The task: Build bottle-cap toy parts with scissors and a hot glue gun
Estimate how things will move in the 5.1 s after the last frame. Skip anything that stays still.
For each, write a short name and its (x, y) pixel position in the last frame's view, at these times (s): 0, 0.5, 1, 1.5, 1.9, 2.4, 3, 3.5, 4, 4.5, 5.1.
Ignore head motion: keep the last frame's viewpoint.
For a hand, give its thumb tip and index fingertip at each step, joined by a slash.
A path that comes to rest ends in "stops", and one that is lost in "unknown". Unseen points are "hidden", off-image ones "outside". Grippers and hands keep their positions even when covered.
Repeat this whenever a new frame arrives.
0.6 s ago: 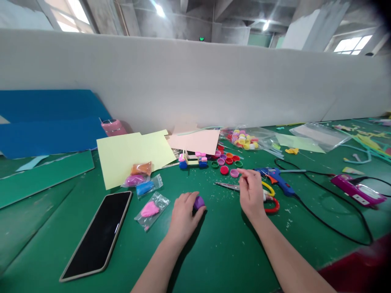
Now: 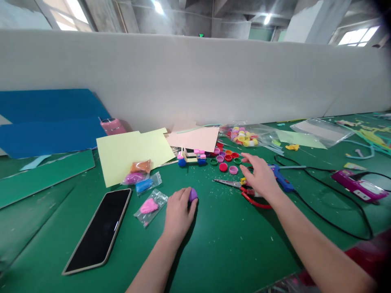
purple bottle cap: hidden hidden hidden (226, 150) (210, 176) (196, 196) (197, 196) (198, 197) (187, 192) stops
purple bottle cap: hidden hidden hidden hidden hidden hidden hidden (210, 157) (212, 179) (205, 185) (203, 183)
left hand: (195, 198)/(195, 189) (195, 198)/(194, 192) (196, 198)/(192, 186) (196, 199)/(189, 183) (199, 198)/(195, 183) (199, 200)/(196, 187) (200, 202)/(196, 188) (200, 203)/(198, 189) (191, 197)/(188, 185) stops
right hand: (241, 166)/(240, 155) (225, 151)/(224, 147) (224, 152)/(223, 149) (227, 148)/(226, 145) (212, 172)/(212, 177) (208, 174)/(205, 176) (211, 157)/(210, 153) (209, 154)/(208, 152) (214, 177)/(216, 184) (210, 186)/(206, 189) (242, 179)/(237, 175)

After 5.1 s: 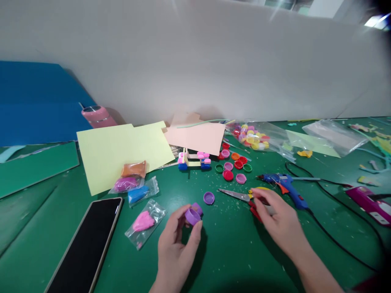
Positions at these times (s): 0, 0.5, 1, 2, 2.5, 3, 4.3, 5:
purple bottle cap: (192, 216) (194, 219) (200, 218) (199, 215) (199, 216) (197, 216) (202, 215) (203, 215)
red and yellow scissors: (257, 202) (259, 207) (269, 233) (243, 230) (246, 241) stops
left hand: (196, 225)/(191, 208) (199, 226)/(193, 210) (206, 223)/(201, 209) (203, 225)/(197, 206) (201, 227)/(196, 208) (199, 227)/(195, 207) (205, 222)/(202, 208) (206, 223)/(201, 207)
right hand: (257, 201)/(251, 193) (274, 219)/(263, 201) (273, 252)/(258, 238) (240, 258)/(241, 223) (244, 259)/(242, 234) (241, 260)/(240, 239) (248, 254)/(242, 228) (247, 259)/(246, 250)

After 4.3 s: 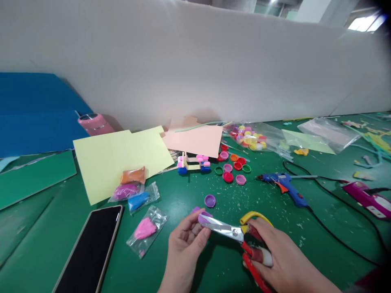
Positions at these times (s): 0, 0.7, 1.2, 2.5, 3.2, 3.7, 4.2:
red and yellow scissors: (249, 241) (248, 244) (247, 244) (248, 245) (248, 249) (248, 251) (249, 246)
right hand: (252, 255)/(244, 230) (251, 261)/(250, 252) (250, 262)/(249, 250) (252, 262)/(252, 253) (247, 266)/(249, 259) (247, 264)/(249, 261) (251, 263)/(250, 252)

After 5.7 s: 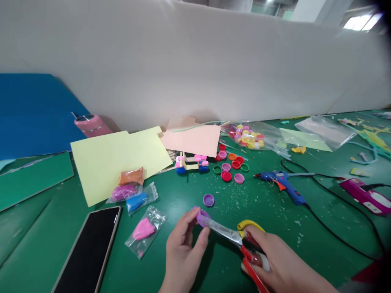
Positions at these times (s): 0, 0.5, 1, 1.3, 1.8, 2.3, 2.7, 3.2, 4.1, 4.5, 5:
right hand: (246, 262)/(248, 254) (248, 261)/(249, 250) (247, 257)/(247, 241) (249, 258)/(249, 245) (245, 250)/(251, 253) (248, 260)/(251, 246) (247, 258)/(251, 250) (246, 261)/(251, 251) (247, 259)/(249, 246) (246, 255)/(250, 243) (246, 253)/(253, 246)

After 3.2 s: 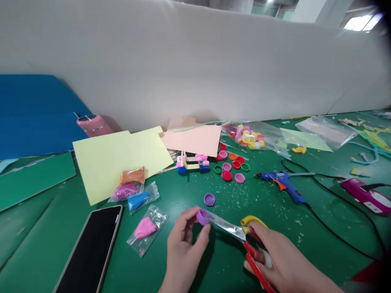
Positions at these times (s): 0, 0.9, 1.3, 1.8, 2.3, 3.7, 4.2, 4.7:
purple bottle cap: (203, 216) (204, 217) (204, 217) (204, 218) (206, 219) (240, 230) (240, 230) (244, 234)
red and yellow scissors: (249, 241) (248, 241) (247, 238) (247, 238) (249, 227) (251, 236) (267, 218) (260, 221)
left hand: (206, 226)/(201, 211) (205, 227)/(201, 212) (209, 227)/(203, 211) (209, 226)/(203, 213) (209, 226)/(202, 213) (203, 223)/(205, 215) (240, 245)/(238, 224) (245, 242)/(245, 229)
right hand: (247, 259)/(252, 250) (248, 258)/(250, 245) (247, 253)/(250, 241) (247, 251)/(254, 245) (244, 238)/(254, 238) (246, 250)/(254, 247) (260, 224)/(259, 222) (247, 234)/(249, 219)

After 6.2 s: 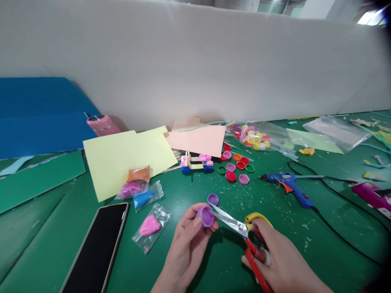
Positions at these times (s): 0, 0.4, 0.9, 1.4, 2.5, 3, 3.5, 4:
red and yellow scissors: (251, 238) (251, 235) (253, 236) (254, 236) (247, 245) (262, 231) (251, 242) (249, 240)
left hand: (203, 217)/(208, 207) (206, 218)/(212, 209) (207, 221)/(215, 211) (208, 220)/(214, 211) (201, 216)/(207, 215) (198, 214)/(205, 220) (204, 213)/(208, 214) (208, 216)/(209, 216)
right hand: (248, 254)/(251, 241) (246, 253)/(252, 239) (247, 248)/(255, 243) (249, 247)/(258, 245) (240, 263)/(248, 257) (255, 244)/(255, 232) (248, 261)/(251, 242) (248, 256)/(253, 241)

